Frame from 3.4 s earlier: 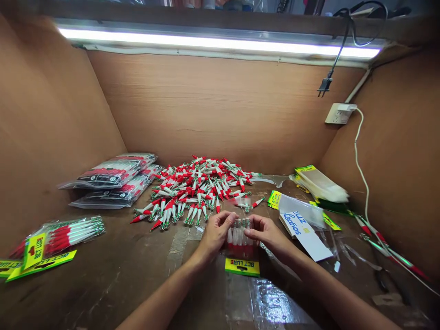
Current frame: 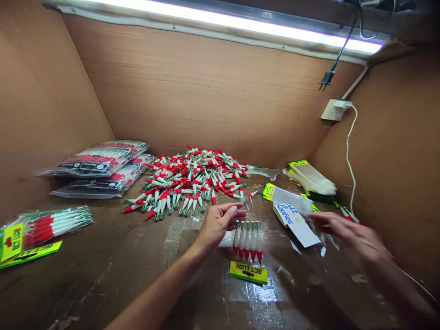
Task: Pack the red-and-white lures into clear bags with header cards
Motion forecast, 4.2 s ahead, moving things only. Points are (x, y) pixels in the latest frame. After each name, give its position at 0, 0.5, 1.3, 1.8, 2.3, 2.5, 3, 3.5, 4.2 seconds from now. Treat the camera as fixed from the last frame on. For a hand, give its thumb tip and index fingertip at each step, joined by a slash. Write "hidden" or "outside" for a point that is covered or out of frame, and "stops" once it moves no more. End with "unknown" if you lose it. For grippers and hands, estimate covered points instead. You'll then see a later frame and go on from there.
filled lure bag with yellow header card: (248, 250) (238, 252) (241, 256) (242, 260) (240, 276) (241, 276) (242, 272) (247, 262) (248, 263)
left hand: (240, 206)/(244, 205) (237, 216)/(236, 224) (234, 228)/(235, 221) (234, 242)/(237, 229) (237, 291)/(236, 239) (238, 293)/(237, 242) (236, 242)/(229, 225) (232, 231)/(229, 225) (236, 237)/(232, 226)
right hand: (323, 221)/(311, 216) (244, 217)/(244, 223) (242, 223)/(240, 224) (245, 232)/(239, 233) (264, 262)/(244, 247) (273, 273)/(252, 261) (249, 240)/(247, 235) (264, 230)/(253, 224) (259, 239)/(251, 227)

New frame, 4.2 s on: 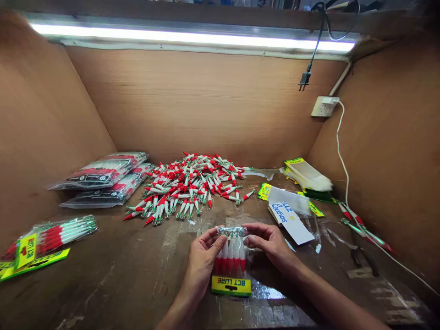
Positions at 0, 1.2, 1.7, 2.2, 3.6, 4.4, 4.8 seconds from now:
filled lure bag with yellow header card: (231, 260) (230, 263) (27, 242) (82, 214) stops
white card sleeve with blue lettering: (291, 223) (291, 223) (294, 220) (271, 214) (223, 227) (221, 219) (219, 222)
red-and-white lure: (247, 195) (247, 195) (247, 195) (247, 195) (234, 227) (242, 214) (240, 209)
left hand: (226, 237)/(224, 227) (227, 237)/(231, 232) (85, 239)/(80, 232) unknown
right hand: (247, 239)/(242, 227) (247, 234)/(242, 226) (265, 227)/(266, 207) (277, 224)/(274, 212) (238, 227)/(236, 227) (252, 208)/(252, 214) (252, 206)/(249, 214)

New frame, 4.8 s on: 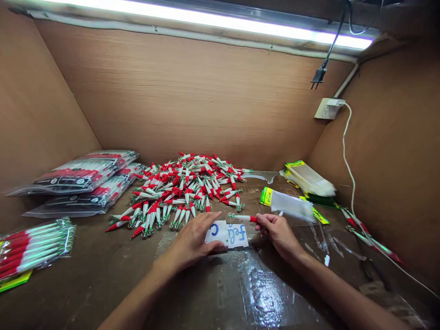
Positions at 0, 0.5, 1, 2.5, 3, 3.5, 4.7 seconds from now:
white card sleeve with blue lettering: (221, 235) (224, 234) (224, 234) (227, 240) stops
red-and-white lure: (244, 218) (239, 223) (240, 223) (240, 242) (238, 248) stops
red-and-white lure: hidden hidden hidden (228, 203) (228, 203) (223, 199) (255, 216)
left hand: (222, 244)/(223, 214) (235, 230)/(237, 226) (234, 231)/(234, 235) (224, 260)/(227, 220) stops
right hand: (258, 215)/(254, 223) (255, 223)/(251, 230) (255, 224)/(251, 228) (242, 242)/(240, 244) (238, 248)/(237, 249) (227, 202)/(227, 199) (266, 212)/(264, 217)

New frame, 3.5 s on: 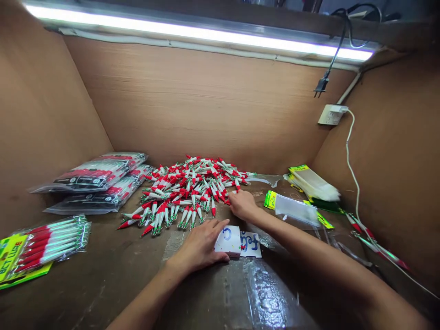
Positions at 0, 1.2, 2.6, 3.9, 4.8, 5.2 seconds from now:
red-and-white lure: (229, 201) (261, 217) (247, 232) stops
red-and-white lure: hidden hidden (230, 198) (255, 201) (258, 217) (250, 229)
right hand: (232, 203)/(233, 201) (271, 214)/(269, 219) (236, 197)/(233, 199) (270, 205)/(270, 205) (266, 208)/(268, 218) (254, 231)/(250, 225)

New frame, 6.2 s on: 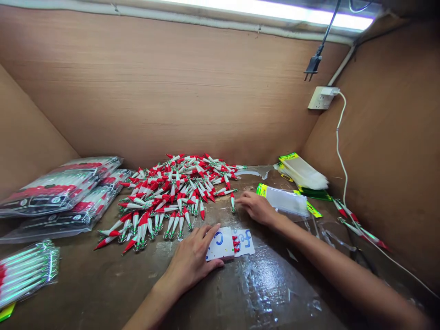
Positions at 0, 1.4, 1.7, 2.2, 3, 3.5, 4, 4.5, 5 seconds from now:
red-and-white lure: (232, 203) (245, 217) (242, 228) (234, 234) stops
red-and-white lure: hidden hidden hidden hidden (225, 182) (242, 182) (249, 199) (247, 202) (248, 203)
right hand: (242, 206)/(233, 205) (255, 211)/(254, 220) (251, 222)/(250, 229) (233, 235)/(230, 235) (223, 183)/(228, 185) (244, 188)/(238, 187) (254, 214)/(247, 208) stops

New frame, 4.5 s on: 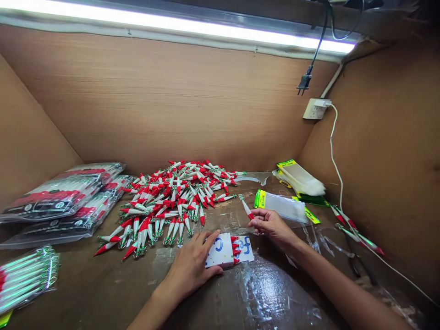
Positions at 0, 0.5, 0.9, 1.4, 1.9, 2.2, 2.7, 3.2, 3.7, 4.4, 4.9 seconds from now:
red-and-white lure: (247, 208) (248, 208) (248, 223) (248, 232) (249, 228) (244, 231) (239, 234) (236, 238) stops
empty clear bag with yellow header card: (280, 205) (280, 205) (280, 205) (280, 205) (280, 205) (280, 205) (280, 205) (280, 205) (277, 204) (219, 229) (216, 232)
left hand: (219, 269)/(221, 232) (219, 269)/(221, 232) (219, 268)/(221, 232) (218, 268)/(222, 231) (219, 265)/(222, 229) (219, 265)/(223, 229) (222, 269)/(226, 232) (222, 271)/(227, 238) (226, 264)/(230, 235) (211, 227)/(209, 226) (206, 232)/(205, 231)
right hand: (252, 221)/(248, 215) (253, 223)/(249, 216) (258, 228)/(255, 227) (260, 231)/(252, 232) (263, 229)/(255, 230) (256, 232)/(248, 233) (240, 236)/(238, 235) (251, 225)/(246, 216) (273, 209)/(276, 214) (248, 221)/(249, 225) (245, 229)/(242, 232)

